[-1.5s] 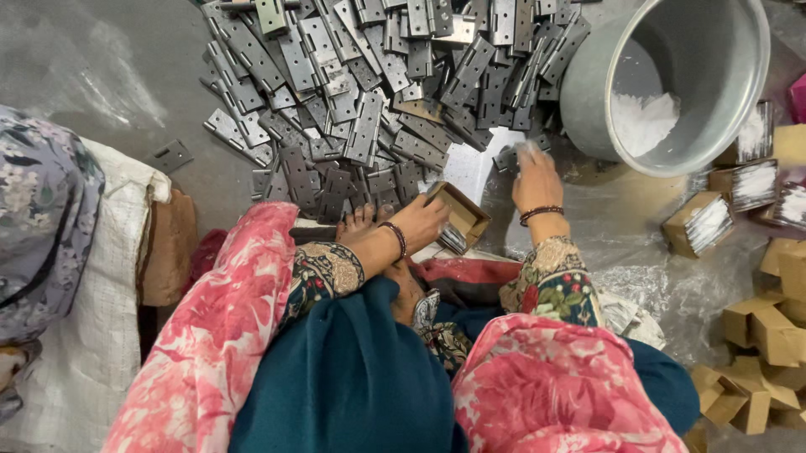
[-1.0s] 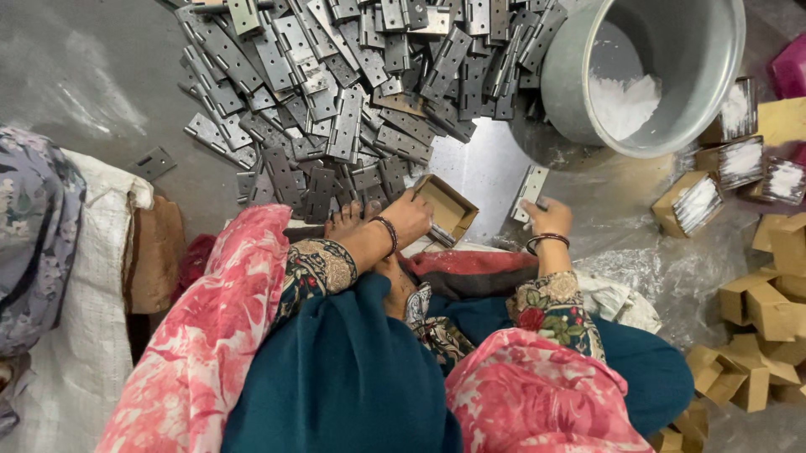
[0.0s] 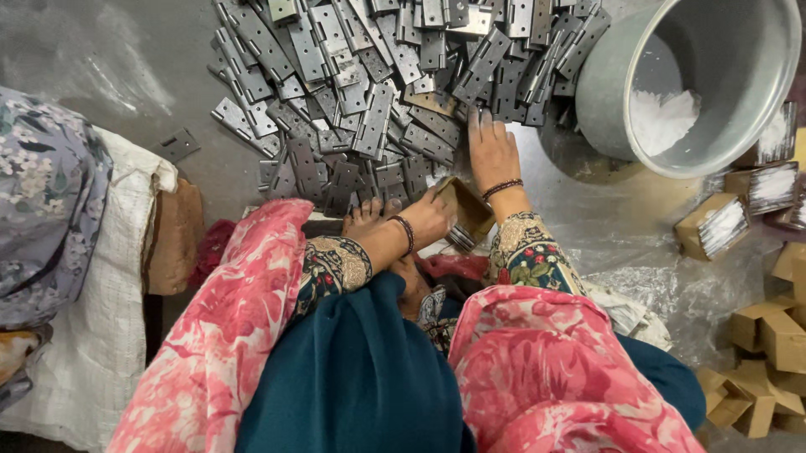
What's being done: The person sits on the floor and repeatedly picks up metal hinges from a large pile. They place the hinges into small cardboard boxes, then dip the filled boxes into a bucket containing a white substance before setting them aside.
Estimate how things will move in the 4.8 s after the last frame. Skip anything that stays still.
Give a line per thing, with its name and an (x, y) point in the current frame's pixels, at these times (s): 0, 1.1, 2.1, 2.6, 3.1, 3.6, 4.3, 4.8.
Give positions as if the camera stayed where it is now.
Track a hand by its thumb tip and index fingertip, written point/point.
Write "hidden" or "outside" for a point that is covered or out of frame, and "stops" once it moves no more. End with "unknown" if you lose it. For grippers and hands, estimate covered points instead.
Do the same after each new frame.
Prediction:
steel hinge: (428, 143) (435, 146) (463, 226) hidden hidden hidden hidden hidden
steel hinge: (435, 125) (435, 125) (435, 125) (440, 141) (564, 215) (468, 226) (487, 223) (475, 227)
left hand: (443, 225)/(446, 216) (437, 231)/(439, 223) (440, 227)/(446, 215) (445, 226)/(474, 216) (444, 226)/(472, 217) (447, 224)/(467, 204) (439, 227)/(456, 213) (442, 228)/(458, 212)
right hand: (480, 141)/(476, 110) (444, 153)/(453, 130) (480, 229)/(479, 224) (441, 159)/(456, 144) (559, 216)/(564, 214) (477, 236)/(473, 224) (484, 223)/(482, 209) (481, 232)/(473, 210)

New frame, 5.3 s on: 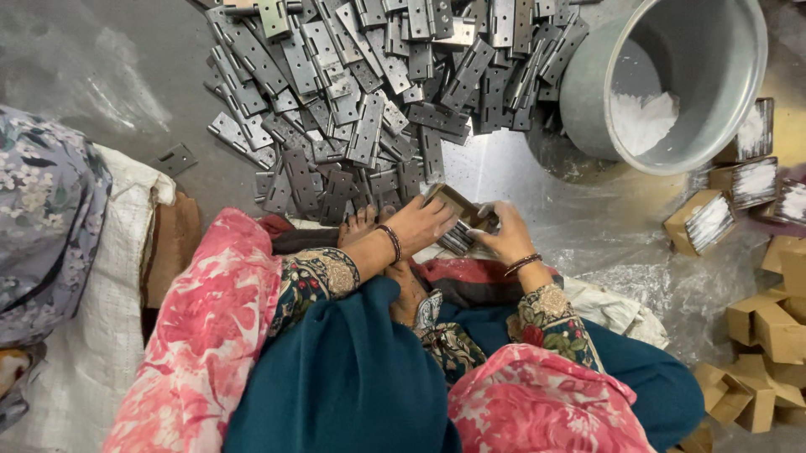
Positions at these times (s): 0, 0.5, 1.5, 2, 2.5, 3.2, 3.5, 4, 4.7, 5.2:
steel hinge: (432, 154) (432, 154) (463, 147) (546, 205) (457, 215) hidden hidden hidden hidden hidden
steel hinge: (438, 120) (438, 120) (438, 120) (438, 120) (438, 120) (448, 160) (547, 201) (461, 210) hidden hidden
steel hinge: hidden hidden hidden hidden hidden (443, 128) (443, 128) (443, 128) (446, 129) (525, 199)
right hand: (473, 235)/(484, 214) (468, 177)/(482, 173) (444, 166)/(478, 152) (543, 200)/(553, 201) (462, 218)/(462, 216) (465, 166)/(459, 148) (543, 208)/(556, 211) (473, 214)/(476, 211) (446, 149)/(444, 122) (520, 219)/(543, 203)

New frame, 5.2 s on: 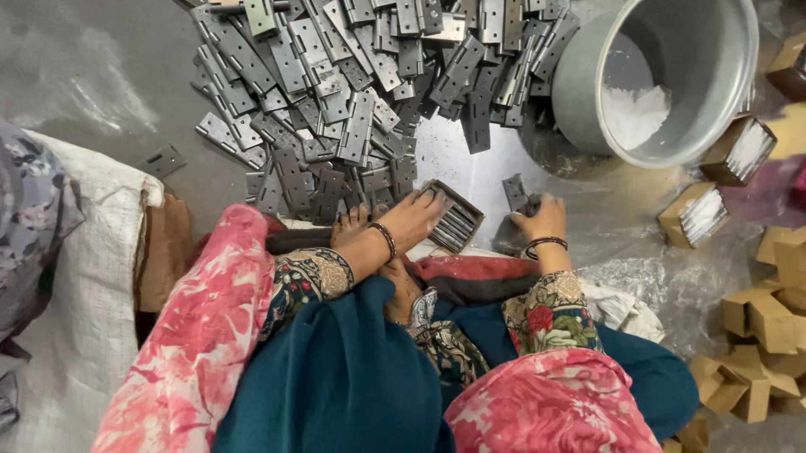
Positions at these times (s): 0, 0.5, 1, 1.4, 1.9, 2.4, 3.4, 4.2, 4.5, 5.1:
steel hinge: (518, 195) (457, 199) (465, 195) hidden hidden hidden hidden hidden hidden hidden
steel hinge: (477, 128) (477, 128) (477, 128) (478, 131) (537, 203) (474, 218) (462, 200) hidden hidden hidden
left hand: (424, 224)/(447, 198) (429, 223)/(443, 202) (428, 220)/(448, 196) (428, 225)/(430, 216) (431, 225)/(457, 202) (431, 220)/(457, 201) (421, 224)/(420, 213) (384, 201)/(397, 157) (373, 195)/(385, 165) (364, 204)/(381, 168)
right hand: (513, 215)/(535, 199) (467, 211)/(473, 203) (465, 198)/(475, 193) (464, 147)/(491, 121) (532, 213)/(543, 206) (494, 242)/(497, 224) (473, 225)/(478, 204) (611, 138)/(617, 124) (592, 122)/(585, 109) (640, 127)/(639, 120)

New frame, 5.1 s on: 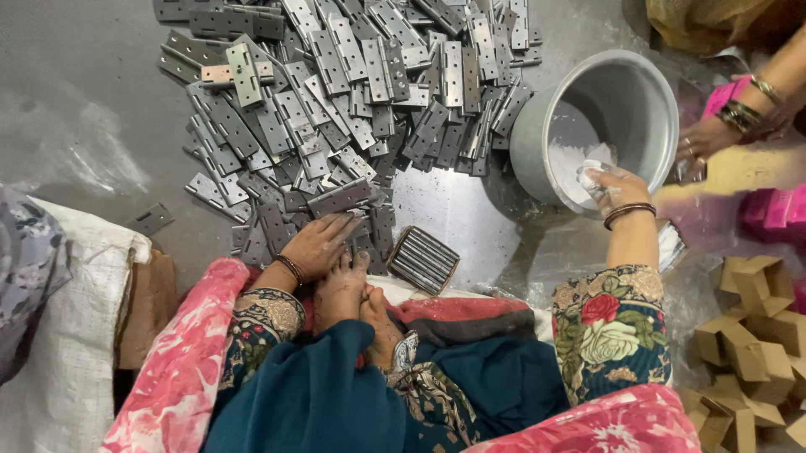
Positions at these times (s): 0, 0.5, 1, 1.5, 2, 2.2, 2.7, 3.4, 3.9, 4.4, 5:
small brown cardboard box: (423, 260) (423, 260) (425, 258) (474, 263) (487, 259) (489, 258) (502, 269) (705, 211) stops
small brown cardboard box: hidden (696, 415) (696, 415) (696, 415) (696, 415) (696, 415) (696, 415) (696, 415) (698, 411) (471, 249) (418, 244)
left hand: (344, 250)/(359, 216) (342, 248)/(356, 216) (343, 249)/(357, 219) (346, 244)/(358, 216) (345, 246)/(358, 217) (347, 245)/(360, 216) (347, 249)/(360, 221) (340, 245)/(354, 220) (348, 246)/(361, 218) (375, 242)/(394, 219) (401, 275)/(402, 266)
right hand: (593, 172)/(591, 165) (423, 264)/(418, 248) (404, 285)/(401, 240) (471, 290)/(453, 257) (474, 270)/(469, 240) (476, 270)/(471, 231) (480, 284)/(469, 259) (670, 351)/(678, 349) (666, 401)/(683, 416) (486, 299)/(475, 282) (379, 134)/(377, 76)

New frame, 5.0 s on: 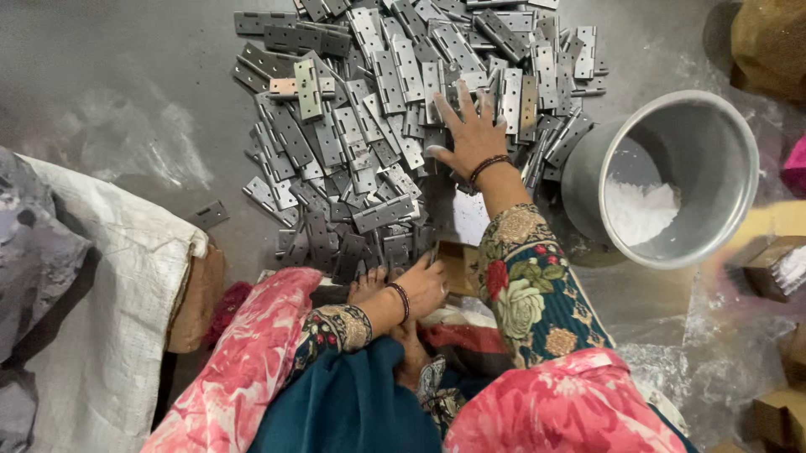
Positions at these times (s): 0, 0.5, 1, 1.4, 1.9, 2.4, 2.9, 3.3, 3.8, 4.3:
small brown cardboard box: (456, 268) (463, 284) (467, 286) (464, 285) (466, 283) (464, 283) stops
steel hinge: hidden (489, 195) (515, 229) (522, 258) (542, 279) (463, 281) (458, 287) (453, 301) hidden hidden
steel hinge: hidden hidden hidden (480, 217) (480, 217) (480, 217) (480, 217) (480, 217) (479, 214) (456, 288)
left hand: (436, 298)/(437, 288) (435, 299)/(433, 295) (438, 317)/(441, 306) (437, 307)/(439, 302) (435, 304)/(434, 303) (437, 303)/(436, 301) (437, 302)/(439, 298) (442, 300)/(456, 288) (433, 302)/(437, 295) (432, 302)/(434, 297)
right hand: (432, 157)/(437, 100) (484, 220)/(487, 179) (512, 258)/(515, 237) (538, 267)/(544, 243) (539, 276)/(543, 273) (468, 292)/(471, 279) (469, 299)/(467, 294) (458, 312)/(460, 302) (472, 220)/(488, 219) (465, 294)/(467, 292)

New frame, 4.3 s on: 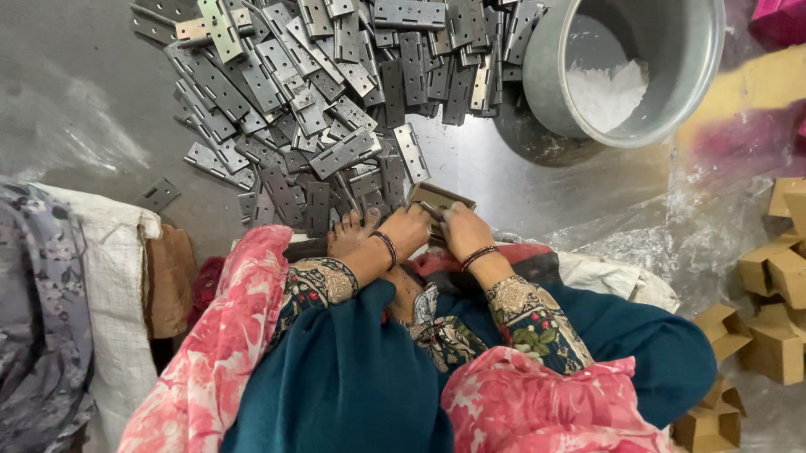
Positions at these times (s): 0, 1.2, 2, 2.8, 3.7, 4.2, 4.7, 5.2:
steel hinge: (411, 152) (411, 152) (508, 180) hidden hidden hidden hidden hidden
steel hinge: hidden hidden (403, 180) (401, 179) (503, 175) (440, 223) hidden hidden
steel hinge: (344, 152) (344, 152) (344, 152) (344, 152) (344, 152) (344, 152) (335, 159) (469, 147)
left hand: (415, 237)/(416, 231) (419, 232)/(421, 226) (415, 233)/(417, 229) (420, 229)/(427, 218) (429, 235)/(453, 219) (425, 229)/(430, 216) stops
right hand: (446, 221)/(448, 218) (440, 202)/(445, 201) (512, 189)/(514, 181) (417, 170)/(404, 163) (493, 186)/(514, 167) (447, 223)/(445, 217) (350, 157)/(329, 139) (484, 163)/(485, 142)

